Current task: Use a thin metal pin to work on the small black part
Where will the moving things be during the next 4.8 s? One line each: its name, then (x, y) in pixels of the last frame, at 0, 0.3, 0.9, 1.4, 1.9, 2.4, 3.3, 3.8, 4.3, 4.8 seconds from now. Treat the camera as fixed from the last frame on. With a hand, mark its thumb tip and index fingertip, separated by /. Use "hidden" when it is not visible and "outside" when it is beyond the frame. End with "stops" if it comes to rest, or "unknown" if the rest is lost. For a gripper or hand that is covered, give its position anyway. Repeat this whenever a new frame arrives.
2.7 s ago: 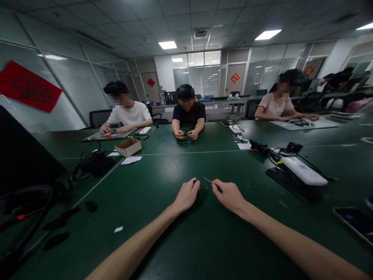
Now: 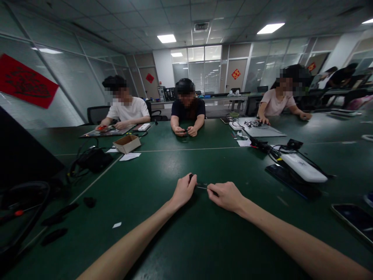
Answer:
right hand: (210, 192)/(210, 193) (210, 190)/(210, 192) (210, 190)/(210, 192) (210, 189)/(210, 192) (210, 190)/(210, 193) (210, 189)/(210, 191) (209, 189)/(208, 191) (210, 189)/(209, 190) (209, 189)/(209, 191) (211, 183)/(209, 185)

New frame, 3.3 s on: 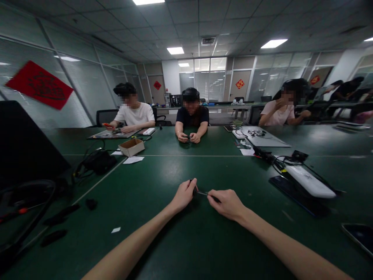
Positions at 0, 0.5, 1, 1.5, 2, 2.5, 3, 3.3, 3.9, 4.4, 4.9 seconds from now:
thin metal pin tool with black handle: (208, 195) (210, 195) (209, 194) (210, 191) (212, 188) (210, 194) stops

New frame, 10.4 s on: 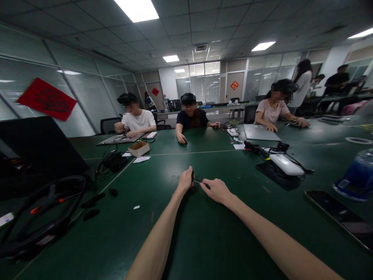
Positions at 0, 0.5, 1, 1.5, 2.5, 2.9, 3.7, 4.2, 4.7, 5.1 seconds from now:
thin metal pin tool with black handle: (202, 184) (202, 183) (202, 184) (202, 183) (201, 183) (201, 184) (199, 182) (198, 181) (195, 181) (199, 175)
right hand: (202, 184)/(204, 187) (202, 184)/(204, 186) (202, 184)/(204, 186) (202, 184)/(203, 186) (202, 185)/(203, 187) (202, 185)/(203, 187) (200, 183)/(202, 184) (198, 183)/(201, 186) (196, 180)/(196, 188) (200, 176)/(198, 182)

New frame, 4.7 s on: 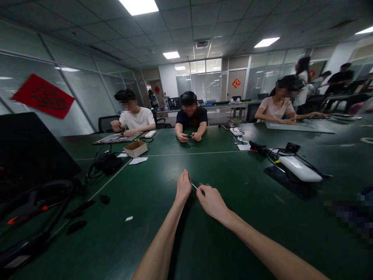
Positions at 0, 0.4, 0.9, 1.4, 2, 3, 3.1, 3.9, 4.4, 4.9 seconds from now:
thin metal pin tool with black handle: (198, 189) (201, 182) (201, 189) (203, 188) (202, 188) (197, 190) (196, 190) (195, 183) (198, 187) (198, 189)
right hand: (199, 189)/(198, 197) (203, 183)/(201, 190) (202, 189)/(202, 195) (203, 189)/(205, 194) (203, 193)/(204, 189) (196, 192)/(198, 194) (195, 192)/(197, 194) (195, 186)/(192, 188) (197, 188)/(195, 190) (197, 191)/(196, 194)

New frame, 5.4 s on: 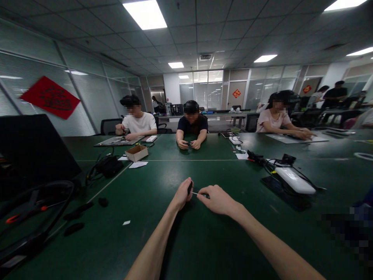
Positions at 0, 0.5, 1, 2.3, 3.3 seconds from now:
left hand: (191, 180)/(193, 187) (191, 180)/(194, 186) (190, 180)/(193, 183) (186, 179)/(189, 181) (188, 178)/(187, 180)
right hand: (199, 196)/(197, 197) (199, 194)/(199, 198) (198, 194)/(198, 198) (192, 195)/(191, 203) unknown

